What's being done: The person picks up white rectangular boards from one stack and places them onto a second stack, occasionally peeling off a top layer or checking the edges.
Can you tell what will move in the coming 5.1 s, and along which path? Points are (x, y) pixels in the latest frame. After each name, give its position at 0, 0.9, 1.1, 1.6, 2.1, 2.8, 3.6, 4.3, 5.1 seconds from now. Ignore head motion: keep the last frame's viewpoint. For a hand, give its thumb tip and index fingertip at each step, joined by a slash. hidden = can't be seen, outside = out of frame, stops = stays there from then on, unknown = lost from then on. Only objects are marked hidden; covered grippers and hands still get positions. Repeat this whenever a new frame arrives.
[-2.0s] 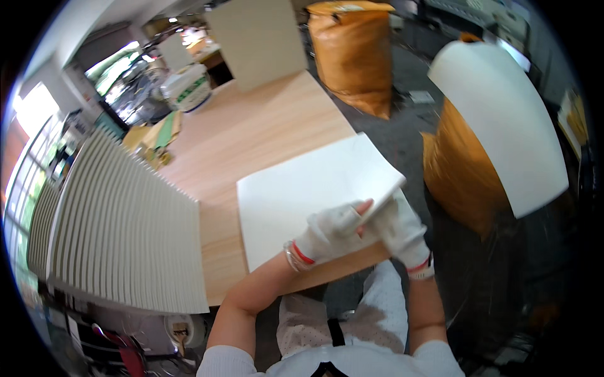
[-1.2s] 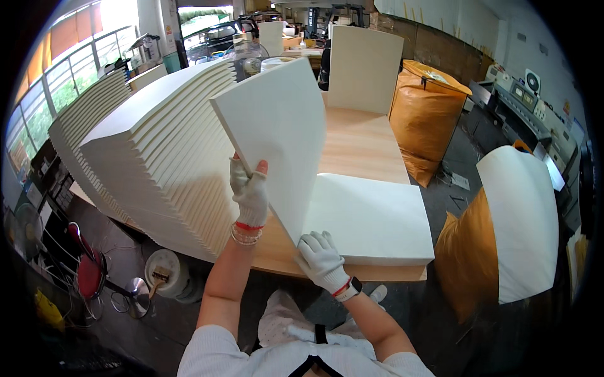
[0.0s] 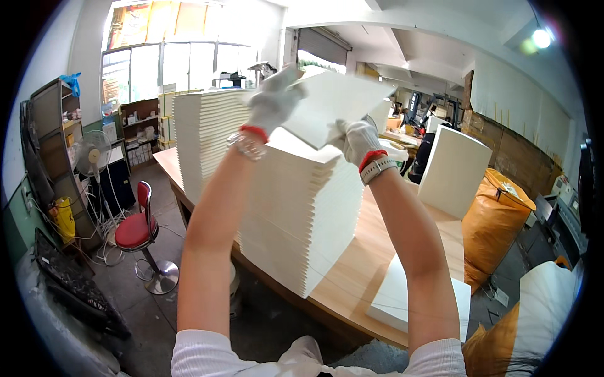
bundle of white paper sheets: (328, 104) (296, 138) (293, 138) (301, 135) stops
left hand: (305, 93)/(307, 79) (232, 139)/(234, 136) (231, 137)/(233, 134) (208, 156)/(202, 146) (414, 326)/(425, 321) (431, 327)/(433, 324) (431, 332)/(445, 324) stops
right hand: (341, 119)/(343, 114) (307, 159)/(322, 162) (308, 157)/(323, 164) (379, 244)/(382, 235) (458, 342)/(458, 345) (465, 317)/(466, 319) stops

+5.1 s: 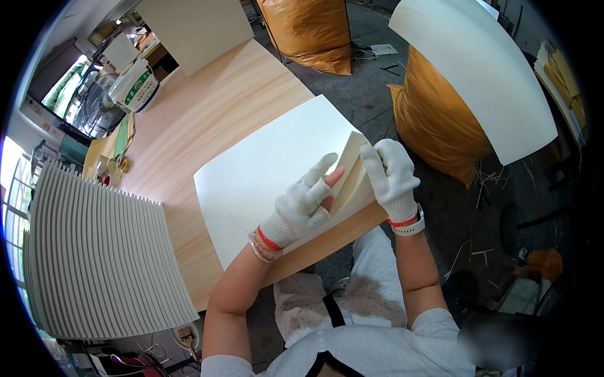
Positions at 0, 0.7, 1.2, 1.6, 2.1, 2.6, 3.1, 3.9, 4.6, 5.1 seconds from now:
bundle of white paper sheets: (277, 174) (277, 174) (277, 174) (277, 174) (278, 173) (278, 174) (282, 173) (30, 174) hidden (38, 276)
right hand: (368, 156)/(364, 149) (367, 151)/(370, 156) (366, 155)/(367, 152) (366, 155)/(369, 157) (371, 153)/(370, 153) (371, 156)/(369, 149) (346, 204)/(344, 193) (187, 269)/(173, 226) (20, 238)/(20, 225) (49, 309)/(41, 265)

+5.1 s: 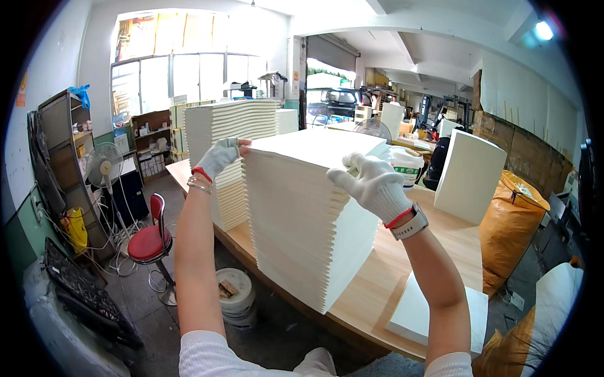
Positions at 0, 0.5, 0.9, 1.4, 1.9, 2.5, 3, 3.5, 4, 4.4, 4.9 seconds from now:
bundle of white paper sheets: (423, 313) (423, 313) (423, 313) (423, 313) (464, 304) stops
left hand: (247, 149)/(249, 146) (248, 147)/(249, 146) (244, 146)/(245, 141) (405, 321)/(410, 317) (447, 343)/(450, 341) (445, 345)/(452, 333) (445, 344)/(459, 337) stops
right hand: (330, 173)/(351, 163) (332, 172)/(349, 166) (342, 178)/(356, 164) (474, 346)/(479, 342) (474, 331)/(478, 340) (482, 331)/(485, 325) (483, 330)/(482, 332) (484, 328)/(483, 330) (483, 328)/(481, 335) (484, 329)/(483, 333) (481, 333)/(486, 326)

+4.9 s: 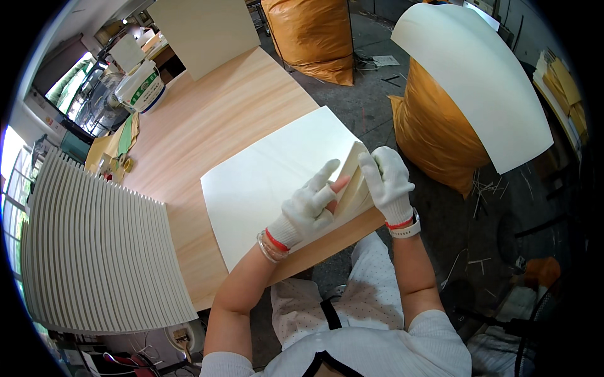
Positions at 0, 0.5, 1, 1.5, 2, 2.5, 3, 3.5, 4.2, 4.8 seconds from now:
bundle of white paper sheets: (280, 183) (280, 183) (280, 182) (280, 182) (282, 182) (283, 181) (198, 155) (17, 217) hidden (32, 274)
left hand: (330, 206)/(338, 191) (335, 208)/(338, 194) (330, 204)/(340, 194) (338, 211)/(338, 194) (335, 208)/(339, 193) (335, 209)/(344, 181) (204, 186)/(183, 153) unknown
right hand: (367, 164)/(364, 152) (365, 160)/(369, 165) (366, 162)/(365, 159) (368, 158)/(370, 163) (367, 159)/(369, 163) (348, 204)/(345, 193) (249, 276)/(237, 260) (194, 264)/(182, 220) (23, 215)/(26, 206) (40, 301)/(44, 279)

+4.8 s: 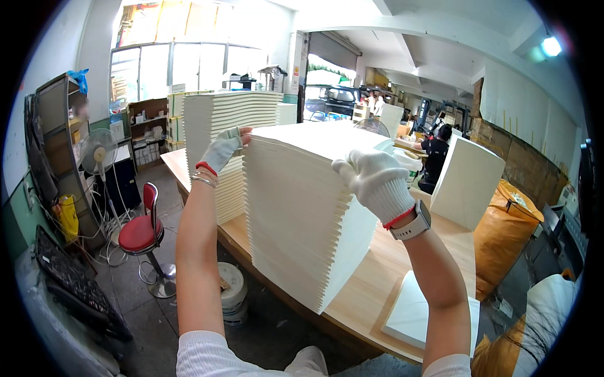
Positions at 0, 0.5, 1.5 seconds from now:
bundle of white paper sheets: (321, 139) (319, 141) (338, 141)
left hand: (246, 138)/(250, 132) (242, 136)/(246, 133) (411, 330)/(415, 324)
right hand: (334, 162)/(350, 170) (335, 162)/(348, 168) (466, 360)/(470, 358)

